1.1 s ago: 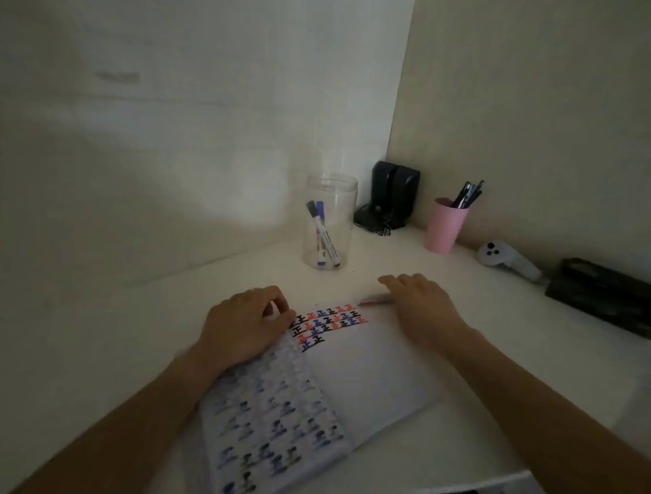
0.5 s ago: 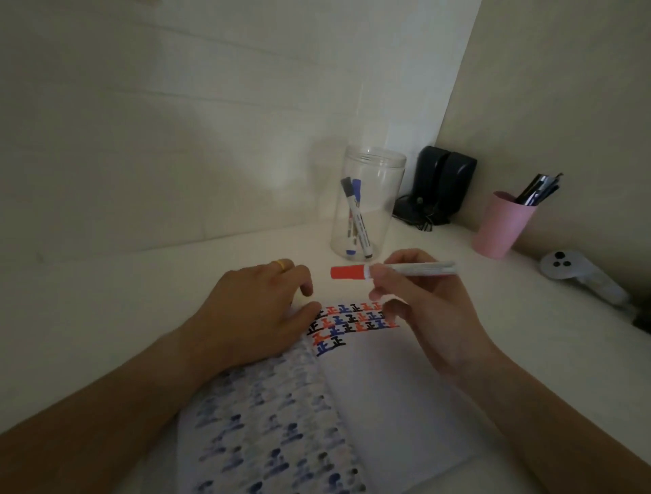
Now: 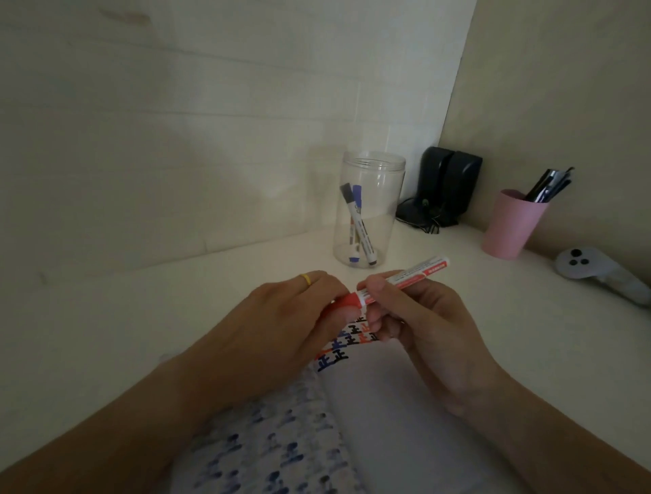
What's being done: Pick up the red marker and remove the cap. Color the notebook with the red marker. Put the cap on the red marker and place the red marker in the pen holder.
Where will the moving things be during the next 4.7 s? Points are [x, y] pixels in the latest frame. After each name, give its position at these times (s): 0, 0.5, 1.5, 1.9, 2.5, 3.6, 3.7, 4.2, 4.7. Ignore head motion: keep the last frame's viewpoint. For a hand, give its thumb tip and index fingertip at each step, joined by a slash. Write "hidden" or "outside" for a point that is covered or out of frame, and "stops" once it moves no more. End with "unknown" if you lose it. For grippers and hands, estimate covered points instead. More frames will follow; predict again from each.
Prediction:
red marker: [399, 282] [404, 273] [405, 312] [403, 316] [407, 317] [409, 314] [417, 302] [378, 261] [375, 255]
red marker cap: [345, 304] [355, 299] [315, 330] [311, 333] [310, 336] [309, 335] [308, 333] [274, 261] [287, 269]
left hand: [352, 307]/[342, 308] [349, 317]/[339, 323] [325, 331]/[331, 334] [324, 337]/[327, 335] [323, 340]/[326, 335] [324, 341]/[329, 335] [323, 337]/[328, 333] [270, 254]/[273, 294] [293, 278]/[292, 269]
right hand: [376, 283]/[362, 308] [373, 275]/[366, 301] [373, 332]/[373, 333] [369, 334]/[370, 335] [376, 334]/[375, 336] [377, 332]/[380, 336] [385, 316]/[385, 321] [373, 251]/[360, 247] [379, 258]/[367, 251]

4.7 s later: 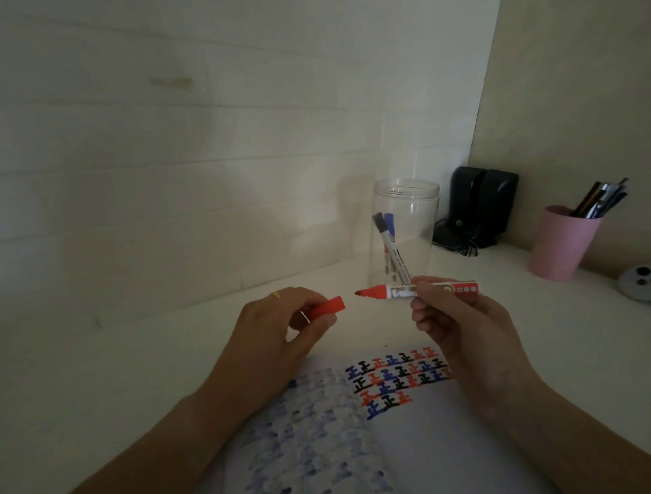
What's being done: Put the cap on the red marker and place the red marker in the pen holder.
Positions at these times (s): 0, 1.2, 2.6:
red marker: [419, 290] [391, 331] [407, 204]
red marker cap: [327, 308] [338, 329] [421, 170]
left hand: [333, 317]/[332, 307] [337, 313]/[325, 350] [325, 321]/[338, 313]
right hand: [424, 293]/[409, 286] [384, 336]/[373, 321] [418, 183]/[424, 159]

